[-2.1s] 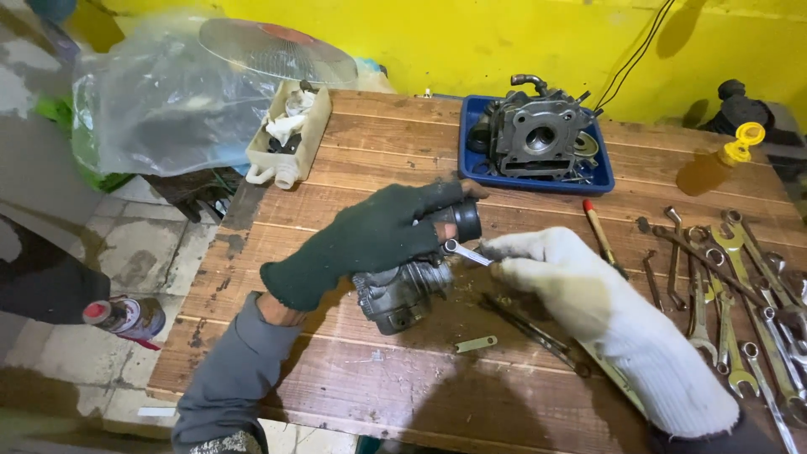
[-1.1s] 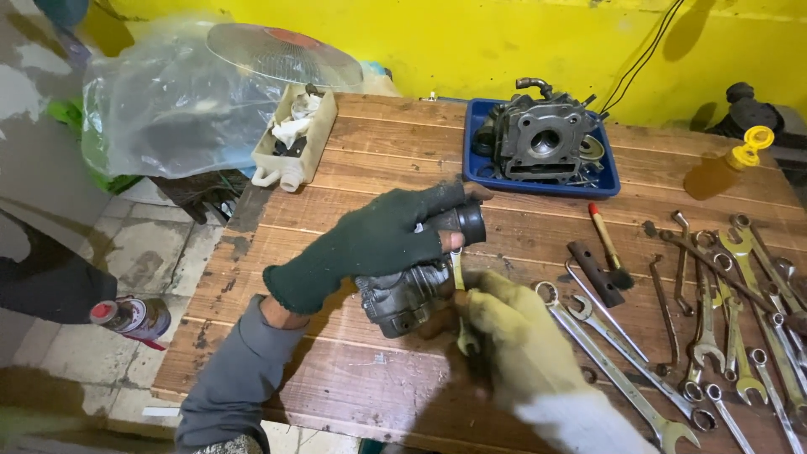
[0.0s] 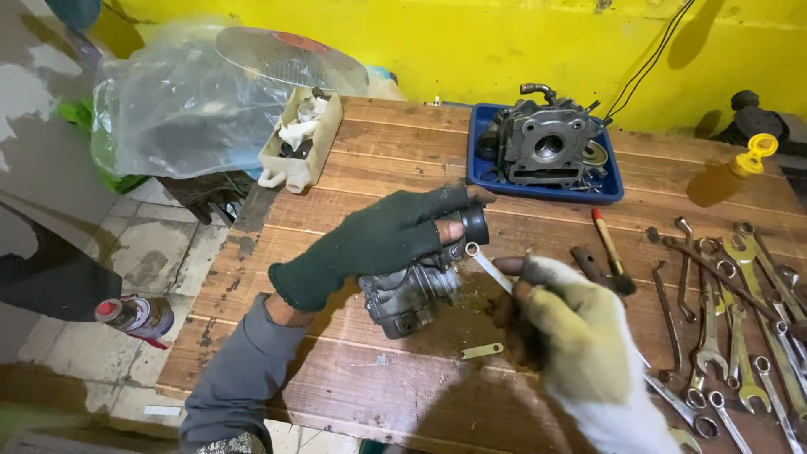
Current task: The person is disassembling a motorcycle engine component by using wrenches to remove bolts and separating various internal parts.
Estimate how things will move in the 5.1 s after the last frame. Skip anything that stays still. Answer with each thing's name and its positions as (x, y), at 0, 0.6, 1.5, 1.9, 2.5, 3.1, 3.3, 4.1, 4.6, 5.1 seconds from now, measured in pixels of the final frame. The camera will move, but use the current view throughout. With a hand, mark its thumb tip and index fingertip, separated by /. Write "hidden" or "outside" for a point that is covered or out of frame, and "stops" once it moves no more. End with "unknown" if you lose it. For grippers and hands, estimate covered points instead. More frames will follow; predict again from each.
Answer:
small combination wrench: (504, 282) (459, 298) (515, 264) (488, 287) (457, 297) (493, 284) (483, 290) (496, 265) (483, 289) (461, 298)
left hand: (460, 227)/(485, 194) (465, 238)/(487, 194) (462, 228)/(487, 194) (465, 234)/(488, 196) (470, 243)/(488, 195) (463, 230)/(487, 193) (468, 240)/(490, 195) (469, 235)/(490, 195) (467, 238)/(490, 193) (472, 243)/(490, 194)
right hand: (521, 292)/(500, 283) (461, 302)/(436, 289) (532, 273)/(500, 257) (502, 294)/(482, 266) (460, 301)/(438, 291) (508, 295)/(486, 276) (493, 294)/(473, 279) (517, 269)/(477, 257) (498, 294)/(471, 269) (472, 300)/(462, 261)

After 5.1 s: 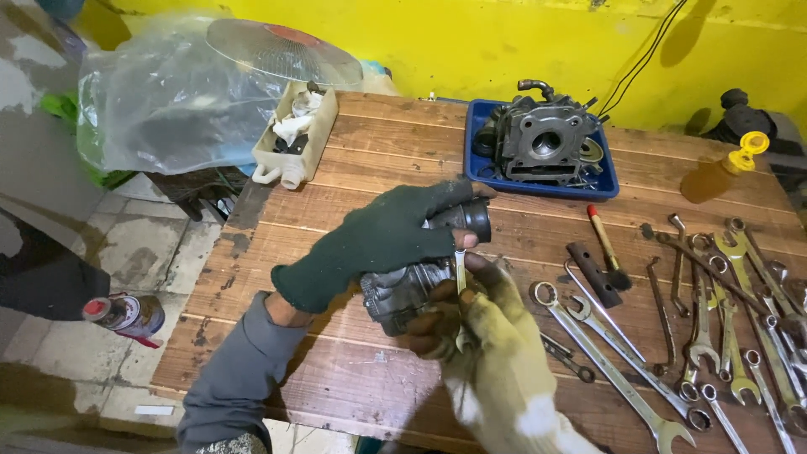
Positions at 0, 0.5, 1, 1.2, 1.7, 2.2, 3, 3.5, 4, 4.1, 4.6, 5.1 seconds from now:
small combination wrench: (463, 295) (501, 266) (481, 284) (474, 291) (497, 258) (485, 286) (513, 260) (475, 294) (448, 297) (449, 295) (520, 264) (459, 299)
left hand: (474, 240)/(491, 191) (469, 229)/(485, 189) (470, 232)/(489, 190) (470, 235)/(490, 188) (470, 233)/(489, 189) (469, 236)/(489, 190) (466, 224)/(487, 189) (472, 242)/(490, 193) (472, 236)/(488, 193) (472, 237)/(487, 192) (467, 227)/(480, 189) (475, 239)/(485, 194)
right hand: (474, 297)/(464, 258) (523, 265)/(486, 250) (496, 292)/(467, 260) (483, 290)/(467, 248) (518, 260)/(480, 247) (499, 295)/(476, 259) (528, 264)/(499, 254) (486, 302)/(464, 272) (444, 291)/(433, 280) (450, 291)/(435, 281) (537, 275)/(512, 254) (459, 304)/(436, 291)

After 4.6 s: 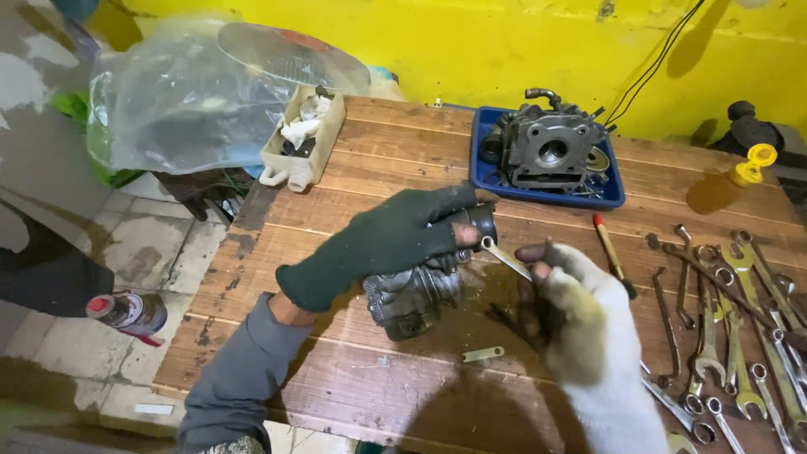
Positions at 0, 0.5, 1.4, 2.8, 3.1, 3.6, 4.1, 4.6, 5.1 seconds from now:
small combination wrench: (525, 271) (463, 304) (525, 267) (526, 264) (506, 297) (481, 307) (519, 286) (456, 308) (521, 263)
left hand: (473, 232)/(487, 195) (481, 244)/(491, 201) (475, 234)/(489, 199) (474, 238)/(485, 199) (475, 243)/(485, 202) stops
right hand: (541, 282)/(517, 260) (464, 309)/(440, 295) (547, 284)/(527, 251) (553, 281)/(535, 250) (526, 323)/(505, 288) (500, 323)/(486, 293) (547, 301)/(525, 281) (459, 344)/(454, 301) (540, 265)/(524, 238)

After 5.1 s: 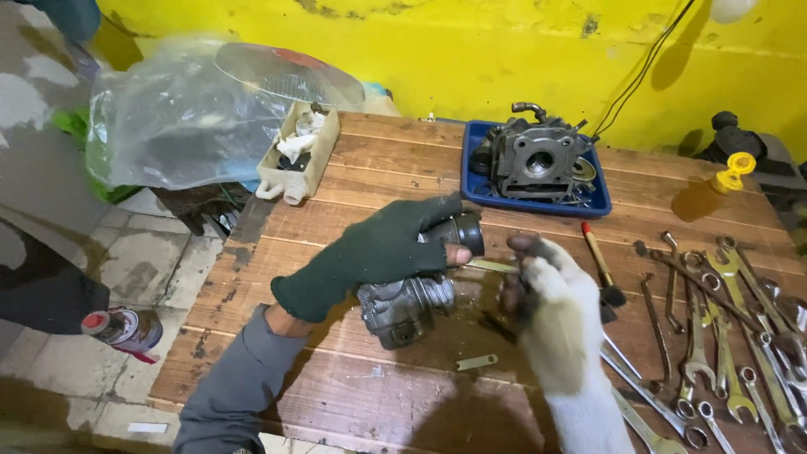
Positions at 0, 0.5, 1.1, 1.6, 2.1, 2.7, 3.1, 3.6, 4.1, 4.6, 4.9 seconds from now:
small combination wrench: (511, 269) (561, 360) (547, 384) (542, 385) (536, 386) (535, 386) (528, 385) (514, 378) stops
grey carburetor with black intake pipe: (412, 281) (421, 273) (445, 276) (450, 276) (443, 278) stops
left hand: (467, 254)/(474, 205) (466, 287)/(462, 244) (464, 269)/(461, 256) (470, 272)/(459, 257) (472, 265)/(450, 257) (470, 264)/(453, 258) (467, 264)/(458, 258) (466, 267)/(468, 259) (467, 264)/(465, 258) (462, 266)/(460, 251) (472, 266)/(465, 250)
right hand: (528, 270)/(513, 244) (589, 380)/(588, 349) (577, 400)/(574, 371) (569, 396)/(561, 372) (564, 393)/(555, 370) (563, 394)/(556, 365) (553, 394)/(547, 363) (527, 386)/(555, 362) (522, 388)/(549, 364) (521, 388)/(542, 360) (520, 388)/(541, 361)

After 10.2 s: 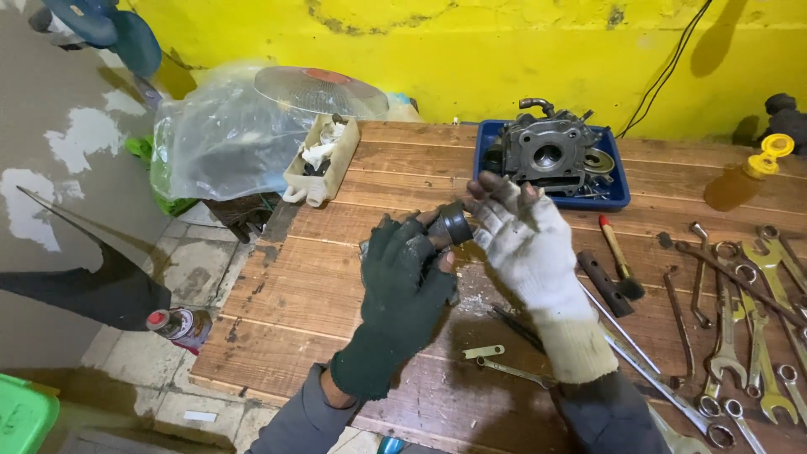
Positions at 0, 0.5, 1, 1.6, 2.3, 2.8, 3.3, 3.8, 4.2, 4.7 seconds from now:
right hand: (523, 186)/(488, 174) (506, 203)/(469, 190) (471, 219)/(455, 192) (459, 228)/(455, 192) stops

